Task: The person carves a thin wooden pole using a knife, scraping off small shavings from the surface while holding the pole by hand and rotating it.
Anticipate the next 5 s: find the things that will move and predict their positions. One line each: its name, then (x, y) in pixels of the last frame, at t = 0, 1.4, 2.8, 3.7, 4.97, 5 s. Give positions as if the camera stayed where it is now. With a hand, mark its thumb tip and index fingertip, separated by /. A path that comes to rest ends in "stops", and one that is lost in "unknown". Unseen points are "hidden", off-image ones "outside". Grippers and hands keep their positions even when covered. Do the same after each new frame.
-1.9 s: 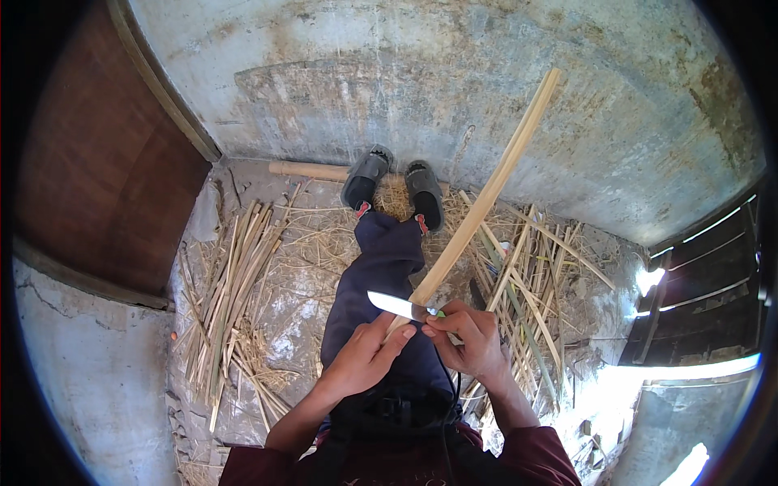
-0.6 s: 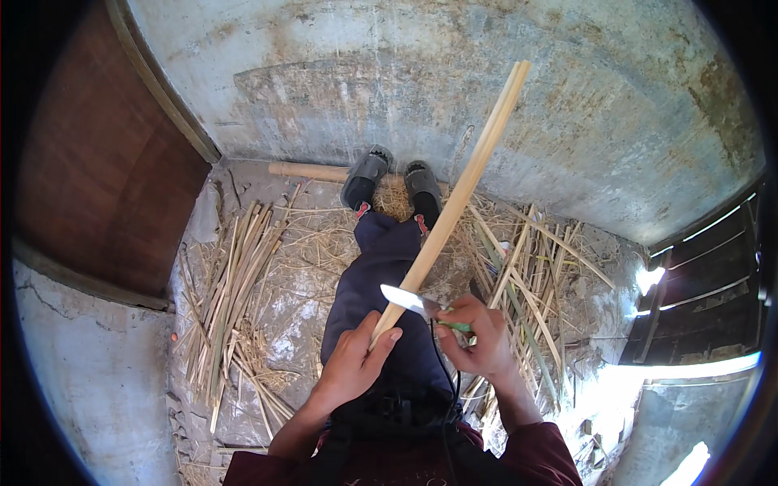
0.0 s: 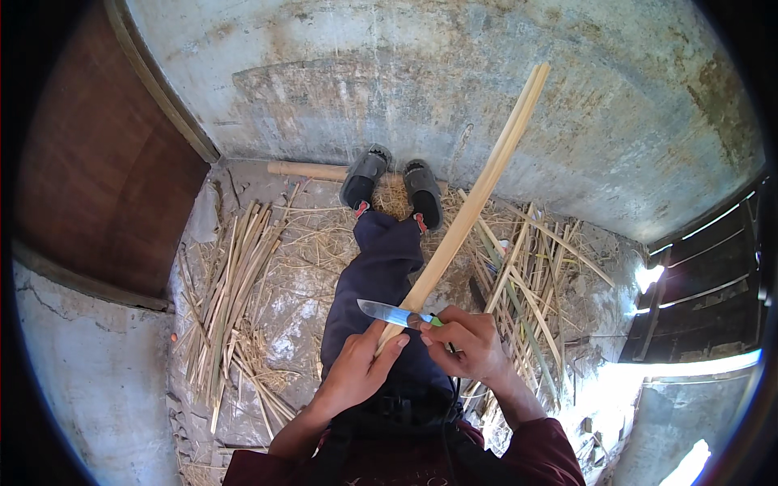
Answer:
long split bamboo strip: (469, 214) (465, 227) (464, 236) (451, 254) (466, 228) (466, 228)
green-handled knife: (405, 318) (458, 272) (447, 271) (499, 220) (415, 299) (415, 299)
left hand: (404, 339)/(397, 325) (402, 351)/(386, 348) (397, 353)/(380, 348) (382, 365)/(366, 360) (394, 342)/(379, 346) (395, 342)/(378, 345)
right hand: (427, 334)/(431, 328) (465, 292)/(471, 296) (464, 292)/(467, 288) (507, 232)/(513, 237) (435, 316)/(438, 313) (434, 318)/(436, 314)

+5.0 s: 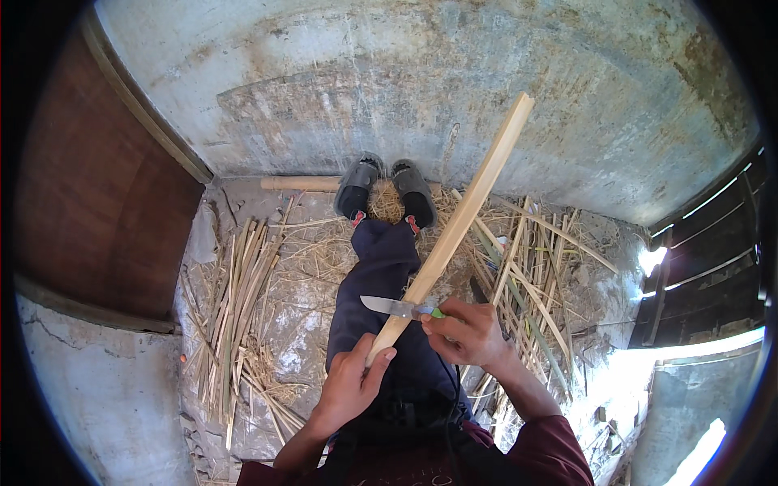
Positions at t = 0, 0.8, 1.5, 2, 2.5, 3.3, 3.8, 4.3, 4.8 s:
long split bamboo strip: (455, 233) (466, 231) (472, 231) (471, 232) (447, 236) (454, 238) (456, 243) (442, 242) (447, 241)
green-handled knife: (407, 309) (410, 317) (418, 317) (420, 313) (438, 279) (439, 289) (437, 280) (453, 248) (454, 246)
left hand: (391, 352)/(376, 356) (397, 356)/(381, 359) (397, 360)/(382, 362) (394, 360)/(380, 361) (378, 361)/(368, 363) (385, 363)/(372, 363) (387, 365)/(370, 367) (377, 359)/(365, 362) (387, 352)/(373, 350)
right hand: (429, 326)/(430, 323) (430, 333)/(428, 328) (436, 328)/(437, 328) (441, 322)/(445, 326) (462, 299)/(458, 294) (460, 305)/(459, 305) (462, 296)/(460, 294) (468, 268)/(471, 268) (466, 264)/(469, 250)

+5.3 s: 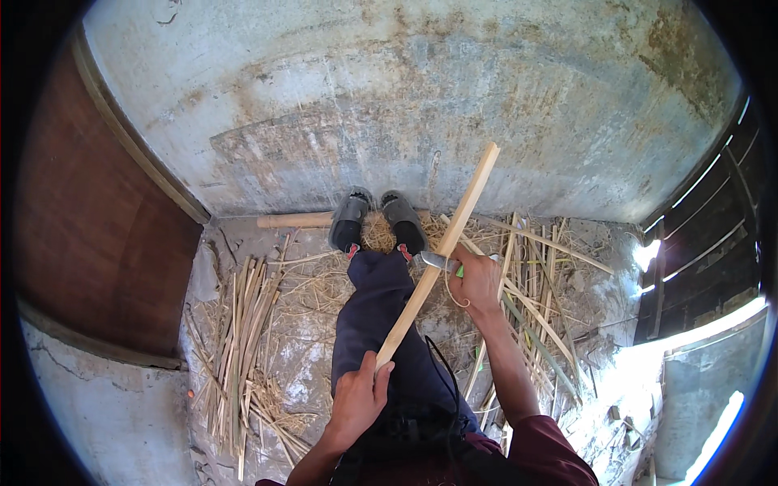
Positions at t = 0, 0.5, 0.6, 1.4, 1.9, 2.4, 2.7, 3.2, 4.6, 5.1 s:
long split bamboo strip: (439, 260) (435, 269) (422, 270) (383, 271) (402, 260) (408, 262) (409, 264) (406, 244) (429, 252) (428, 261)
green-handled knife: (442, 262) (476, 213) (465, 209) (483, 255) (491, 279) (468, 279) (426, 295) (385, 343) (397, 320) (401, 314)
left hand: (390, 366)/(376, 370) (381, 372)/(368, 374) (374, 373)/(362, 374) (350, 367)/(347, 373) (362, 359)/(360, 379) (359, 354)/(361, 386) (360, 352)/(365, 388) (373, 353)/(372, 377) (384, 375)/(368, 379) (382, 379)/(365, 382)
right hand: (459, 265)/(453, 257) (476, 230)/(473, 224) (476, 221)/(473, 217) (482, 313)/(492, 311) (493, 275)/(497, 266) (466, 294)/(472, 275) (436, 315)/(439, 296) (409, 354)/(400, 342) (432, 329)/(421, 327) (434, 320)/(425, 318)

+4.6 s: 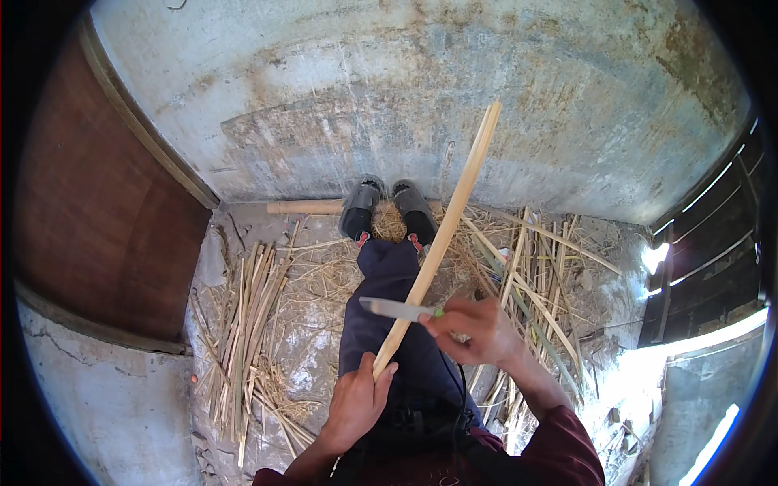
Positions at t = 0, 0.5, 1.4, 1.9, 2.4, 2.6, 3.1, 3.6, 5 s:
long split bamboo strip: (442, 243) (440, 252) (437, 265) (431, 268) (433, 274) (431, 276) (421, 280) (403, 258) (446, 234)
green-handled knife: (408, 311) (412, 305) (459, 253) (453, 247) (478, 205) (465, 220) (467, 200) hidden (401, 322)
left hand: (391, 367)/(375, 369) (389, 371)/(372, 372) (388, 375)/(372, 377) (385, 377)/(370, 379) (384, 381)/(369, 383) (385, 381)/(368, 385) (380, 384)/(365, 387) (367, 371)/(357, 373) (388, 357)/(368, 355)
right hand: (443, 321)/(433, 319) (445, 312)/(437, 310) (466, 279)/(465, 276) (476, 261)/(470, 255) (491, 224)/(485, 221) (487, 226)/(484, 224) (484, 210)/(481, 205) (506, 196)/(504, 196) (426, 339)/(410, 333)

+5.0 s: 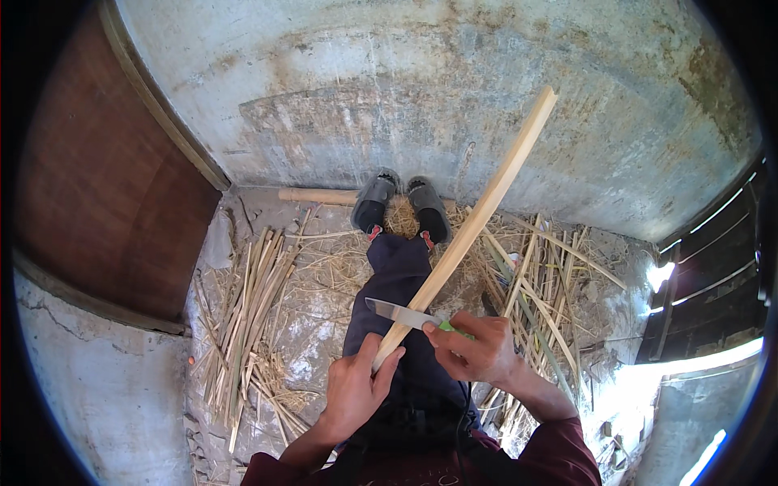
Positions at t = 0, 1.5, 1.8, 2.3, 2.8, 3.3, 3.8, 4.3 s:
long split bamboo strip: (468, 234) (458, 244) (453, 248) (451, 248) (473, 250) (477, 235) (478, 239) (486, 232)
green-handled knife: (417, 320) (432, 272) (436, 263) (432, 283) (415, 312) (417, 309) (413, 317) (415, 327)
left hand: (400, 354)/(380, 351) (388, 357)/(371, 360) (385, 359)/(368, 362) (382, 360)/(365, 362) (383, 356)/(387, 355) (390, 351)/(398, 336) (391, 356)/(393, 342) (392, 354)/(405, 347)
right hand: (441, 338)/(426, 331) (462, 301)/(453, 296) (459, 297)/(453, 295) (459, 302)/(454, 300) (445, 329)/(436, 324) (447, 330)/(435, 322) (450, 330)/(439, 322) (442, 346)/(425, 337)

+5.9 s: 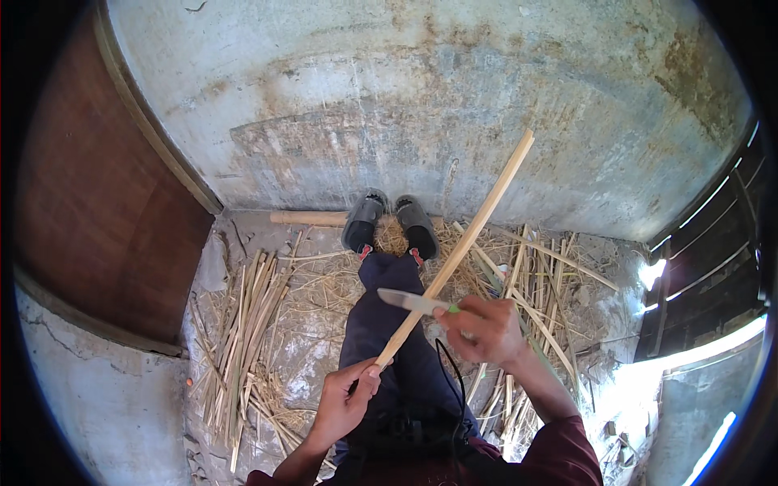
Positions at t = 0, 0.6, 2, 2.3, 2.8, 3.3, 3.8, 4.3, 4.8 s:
long split bamboo strip: (457, 255) (448, 255) (443, 289) (438, 275) (440, 274) (442, 277) (436, 291) (455, 286) (449, 283)
green-handled knife: (423, 304) (423, 288) (521, 204) (450, 271) (452, 257) (424, 282) (507, 231) (482, 254) (469, 293)
left hand: (374, 367)/(390, 362) (369, 366)/(383, 361) (363, 388)/(374, 384) (362, 381)/(377, 378) (362, 379)/(376, 376) (362, 378)/(377, 376) (364, 387)/(376, 386) (380, 385)/(387, 383) (388, 374)/(382, 366)
right hand: (451, 323)/(441, 320) (457, 294)/(458, 299) (519, 228)/(518, 223) (473, 287)/(465, 283) (469, 281)/(463, 278) (452, 301)/(441, 291) (509, 244)/(510, 243) (492, 273)/(499, 256) (473, 305)/(471, 296)

